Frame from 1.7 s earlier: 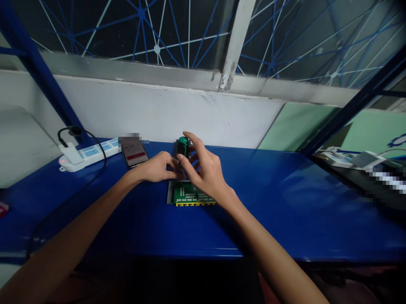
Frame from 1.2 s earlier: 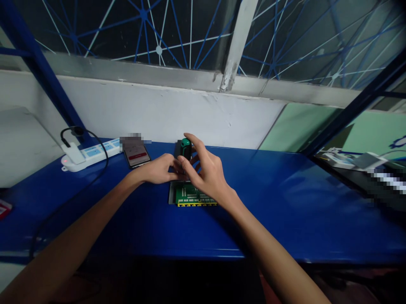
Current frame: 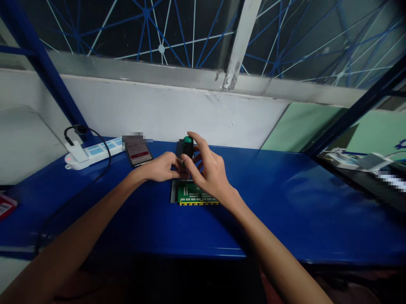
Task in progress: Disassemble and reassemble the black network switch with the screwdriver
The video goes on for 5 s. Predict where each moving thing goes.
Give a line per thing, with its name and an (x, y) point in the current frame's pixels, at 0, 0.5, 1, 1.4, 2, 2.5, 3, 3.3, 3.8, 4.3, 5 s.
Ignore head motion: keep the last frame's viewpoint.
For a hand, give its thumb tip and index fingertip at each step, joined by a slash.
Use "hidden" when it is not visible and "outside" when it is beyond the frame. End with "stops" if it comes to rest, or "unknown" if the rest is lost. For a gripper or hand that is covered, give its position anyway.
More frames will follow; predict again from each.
green and black screwdriver: (187, 149) (187, 150) (189, 150) (207, 144) (231, 164) (230, 171) (235, 163) stops
network switch base with circuit board and yellow ports: (194, 193) (194, 193) (194, 193) (194, 193) (203, 193) (201, 173) (193, 155) (208, 150) (240, 138) (236, 140) (208, 157)
black switch cover: (180, 148) (180, 148) (180, 148) (180, 148) (180, 148) (180, 148) (180, 148) (180, 148) (190, 149) (188, 140) (192, 161)
left hand: (188, 177)/(185, 181) (189, 178)/(187, 182) (189, 178)/(186, 180) (192, 185)/(194, 179) (203, 213)/(213, 178) (202, 183)/(205, 169) (190, 140)/(199, 154) (201, 135)/(204, 148) (207, 150)/(194, 146) (195, 146)/(189, 145) (185, 153)/(198, 154)
right hand: (188, 157)/(188, 134) (188, 157)/(188, 133) (183, 156)/(188, 138) (203, 143)/(210, 128) (224, 161)/(226, 160) (222, 160)/(230, 157) (215, 148)/(216, 159) (211, 147)/(215, 160) (248, 134)/(246, 147) (244, 135)/(245, 149) (216, 148)/(217, 159)

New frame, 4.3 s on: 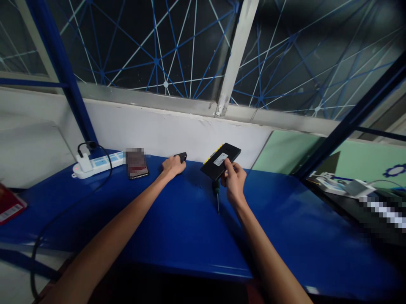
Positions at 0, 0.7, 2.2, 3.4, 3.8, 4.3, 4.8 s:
network switch base with circuit board and yellow ports: (221, 161) (195, 174) (189, 179) (186, 183) (187, 183) (192, 175) (194, 182)
black switch cover: (180, 159) (177, 178) (179, 176) (179, 179) (181, 175) (189, 170) (196, 173)
left hand: (188, 163)/(184, 162) (177, 169)/(188, 171) (189, 177)/(188, 169) (189, 177)/(190, 173) (191, 180)/(191, 175) (191, 186)/(194, 174) (192, 196)/(197, 166)
right hand: (226, 157)/(228, 169) (202, 167)/(203, 177) (194, 172)/(197, 182) (190, 178)/(195, 189) (190, 180)/(198, 193) (187, 179)/(190, 186) (181, 190)/(191, 183)

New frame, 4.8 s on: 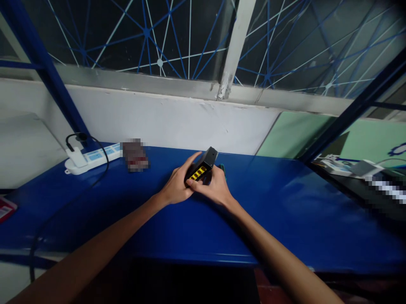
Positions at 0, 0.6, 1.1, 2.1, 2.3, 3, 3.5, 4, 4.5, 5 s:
green and black screwdriver: (222, 170) (222, 170) (222, 170) (222, 170) (222, 170) (223, 180) (229, 168) (226, 160) (223, 161) (219, 160)
network switch base with circuit board and yellow ports: (200, 171) (198, 178) (197, 177) (199, 185) (195, 182) (180, 176) (175, 182) stops
black switch cover: (203, 162) (203, 168) (201, 167) (194, 168) (192, 168) (186, 182) (183, 190) stops
left hand: (199, 186)/(202, 154) (190, 192)/(204, 158) (192, 187)/(202, 156) (201, 177)/(202, 168) (203, 184)/(200, 159) (181, 186)/(187, 163) (172, 188)/(185, 176) (189, 184)/(195, 166) (192, 190)/(197, 169) (198, 182)/(198, 176)
right hand: (186, 181)/(197, 173) (186, 186)/(198, 178) (186, 188)/(197, 173) (207, 158)/(215, 175) (204, 160)/(212, 175) (215, 166)/(224, 168) (224, 157)/(227, 166) (229, 152)/(228, 156) (223, 154)/(224, 159) (222, 151)/(224, 157)

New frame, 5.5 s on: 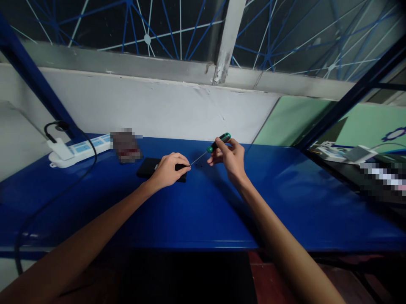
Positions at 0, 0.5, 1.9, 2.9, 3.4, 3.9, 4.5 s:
green and black screwdriver: (213, 148) (213, 147) (226, 138) (219, 144) (215, 150) (212, 161) (212, 161)
network switch base with circuit board and yellow ports: (161, 170) (161, 170) (175, 160) (174, 161) (165, 168) (160, 171) (160, 171)
black switch cover: (178, 179) (178, 179) (183, 159) (181, 160) (180, 166) (180, 173) (180, 173)
tiny screw: (190, 165) (188, 163) (192, 150) (190, 151) (188, 157) (186, 164) hidden
left hand: (191, 167)/(192, 168) (192, 165)/(191, 167) (192, 171)/(192, 140) (193, 171)/(191, 143) (192, 177)/(190, 144) (190, 183)/(191, 154) (194, 180)/(191, 153)
right hand: (216, 138)/(218, 144) (216, 138)/(221, 144) (234, 128)/(237, 136) (223, 136)/(232, 133) (217, 145)/(222, 144) (214, 163)/(219, 160) (212, 159)/(220, 157)

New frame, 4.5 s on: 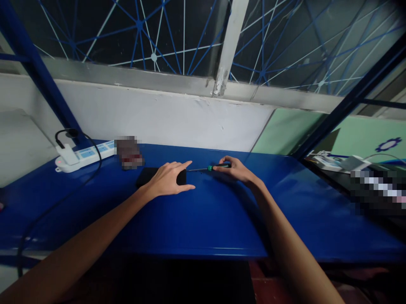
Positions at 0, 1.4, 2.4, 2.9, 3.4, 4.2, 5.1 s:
right hand: (212, 166)/(220, 165) (214, 159)/(223, 171) (214, 158)/(223, 169) (212, 163)/(219, 169) (212, 161)/(217, 167) (212, 160)/(221, 168) (211, 165)/(216, 165)

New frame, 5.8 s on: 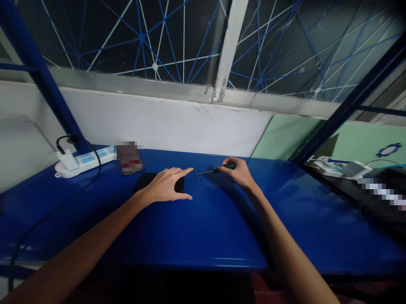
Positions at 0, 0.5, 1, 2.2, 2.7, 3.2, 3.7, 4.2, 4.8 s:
tiny screw: (195, 175) (192, 173) (188, 174) (188, 170) (188, 171) (188, 170) (187, 171) stops
left hand: (192, 198)/(193, 168) (193, 183)/(193, 171) (190, 178)/(188, 174) (187, 172)/(188, 171) (188, 173)/(188, 171) (189, 173)/(188, 171) (189, 173)/(189, 168) (188, 175)/(191, 171) (188, 175)/(190, 167)

